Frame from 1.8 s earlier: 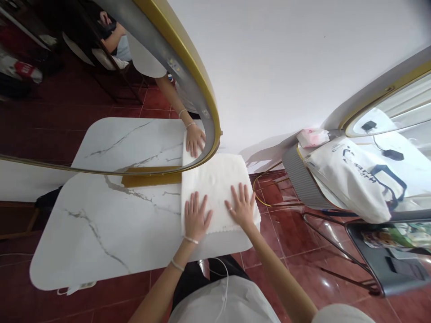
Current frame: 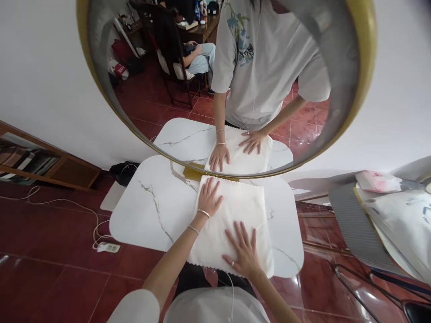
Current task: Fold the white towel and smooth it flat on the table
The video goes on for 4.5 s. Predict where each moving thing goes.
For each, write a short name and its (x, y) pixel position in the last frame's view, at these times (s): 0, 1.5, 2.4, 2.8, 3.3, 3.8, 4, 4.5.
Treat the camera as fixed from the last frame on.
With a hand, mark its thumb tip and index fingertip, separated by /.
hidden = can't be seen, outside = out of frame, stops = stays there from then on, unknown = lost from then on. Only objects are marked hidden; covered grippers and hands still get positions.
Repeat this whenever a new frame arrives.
white towel: (231, 224) (180, 212) (207, 216) (178, 208) (166, 204) (172, 186) (172, 186) (164, 194)
left hand: (222, 196)/(219, 181) (169, 193)/(177, 184) (195, 225)/(196, 207) (165, 221)/(167, 202) (165, 182)/(167, 172) (168, 164)/(170, 155) (166, 168)/(170, 158) (160, 185)/(164, 172)
right hand: (224, 255)/(226, 231) (166, 239)/(170, 218) (213, 198)/(222, 186) (184, 195)/(192, 182) (172, 190)/(180, 178) (176, 169)/(184, 161) (175, 165)/(185, 158) (168, 178)/(176, 167)

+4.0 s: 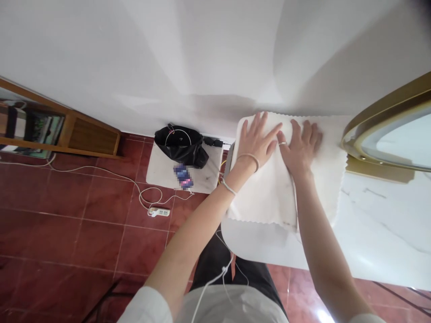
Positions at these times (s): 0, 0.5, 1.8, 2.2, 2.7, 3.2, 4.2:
white towel: (283, 172) (282, 187) (275, 231) (334, 239) outside hidden hidden
left hand: (274, 141)/(278, 123) (270, 173)/(272, 150) (249, 226)/(253, 214) (288, 203)/(278, 187) unknown
right hand: (280, 135)/(294, 120) (274, 158)/(288, 139) (265, 239)/(274, 224) (313, 235)/(327, 220) outside unknown

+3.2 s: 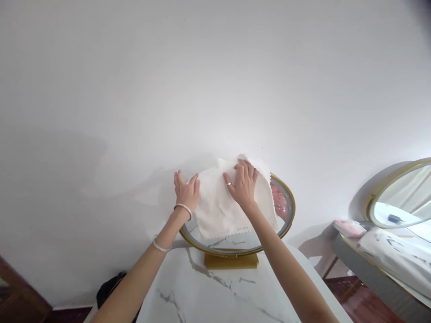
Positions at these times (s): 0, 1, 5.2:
white towel: (230, 199) (239, 195) (248, 260)
left hand: (196, 179)/(197, 173) (242, 168)/(244, 162) (242, 273)/(243, 262)
right hand: (226, 173)/(232, 167) (257, 177)/(257, 162) (260, 256)/(256, 262)

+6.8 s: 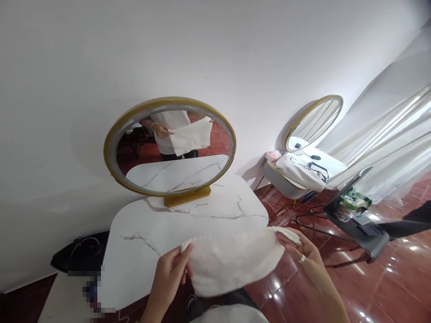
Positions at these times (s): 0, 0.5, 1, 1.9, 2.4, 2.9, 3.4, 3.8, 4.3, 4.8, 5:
white towel: (236, 258) (241, 221) (238, 217) (226, 202) (231, 203) (234, 196) (229, 190) (237, 203) (235, 211) (234, 213) (219, 221)
left hand: (193, 245)/(191, 264) (216, 209)/(215, 218) (210, 196)/(208, 198) (214, 183)/(210, 183) (221, 192)/(218, 185) (232, 202)/(227, 193) (228, 196)/(223, 188) (235, 213)/(230, 204) (211, 198)/(210, 197) (219, 201)/(212, 192) (201, 208)/(193, 200)
right hand: (284, 243)/(280, 230) (252, 195)/(254, 199) (244, 183)/(243, 186) (216, 184)/(215, 179) (223, 186)/(221, 180) (238, 193)/(237, 185) (233, 186)/(233, 178) (243, 205)/(249, 191) (244, 211)/(248, 198) (242, 220)/(242, 205) (228, 230)/(227, 214)

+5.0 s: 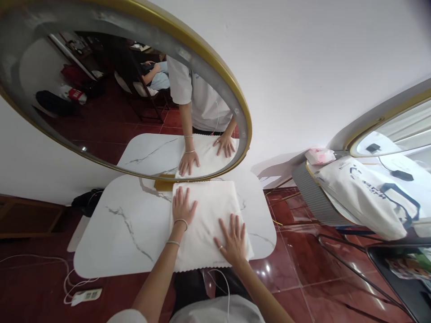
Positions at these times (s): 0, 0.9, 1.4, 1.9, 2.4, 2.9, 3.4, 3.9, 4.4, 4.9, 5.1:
white towel: (209, 224) (186, 227) (171, 232) (189, 226) (144, 230) (139, 223) (139, 210) (134, 219) (131, 212) (119, 242) (121, 240)
left hand: (194, 201)/(187, 189) (188, 214)/(185, 195) (171, 245)/(169, 223) (189, 242)/(186, 222) (144, 246)/(143, 227) (139, 201)/(138, 189) (135, 188)/(135, 178) (129, 200)/(128, 188) (119, 199)/(121, 191) (100, 231)/(89, 223) (98, 238)/(93, 230)
right hand: (216, 237)/(220, 219) (190, 237)/(189, 221) (182, 204)/(184, 191) (196, 203)/(200, 190) (159, 207)/(159, 194) (150, 199)/(151, 188) (141, 184)/(148, 175) (143, 206)/(146, 193) (132, 200)/(136, 196) (96, 264)/(105, 236) (99, 273)/(105, 244)

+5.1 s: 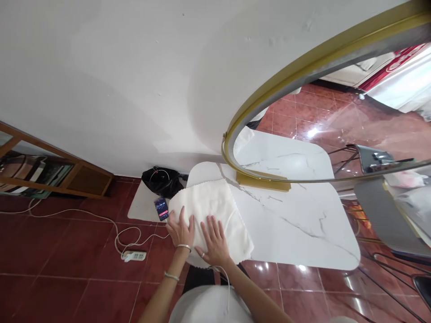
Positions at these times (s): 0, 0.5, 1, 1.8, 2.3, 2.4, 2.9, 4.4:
white towel: (211, 222) (256, 231) (347, 256) (416, 120) (425, 133) (424, 119) (389, 119) (317, 113)
left hand: (190, 216)/(183, 207) (236, 208)/(224, 196) (399, 288)/outside outside outside outside (401, 41)/outside (281, 122)/(283, 111)
right hand: (196, 248)/(201, 223) (239, 243)/(249, 224) (292, 249)/(320, 239) outside outside outside (370, 70)/outside (335, 109)/(347, 86)

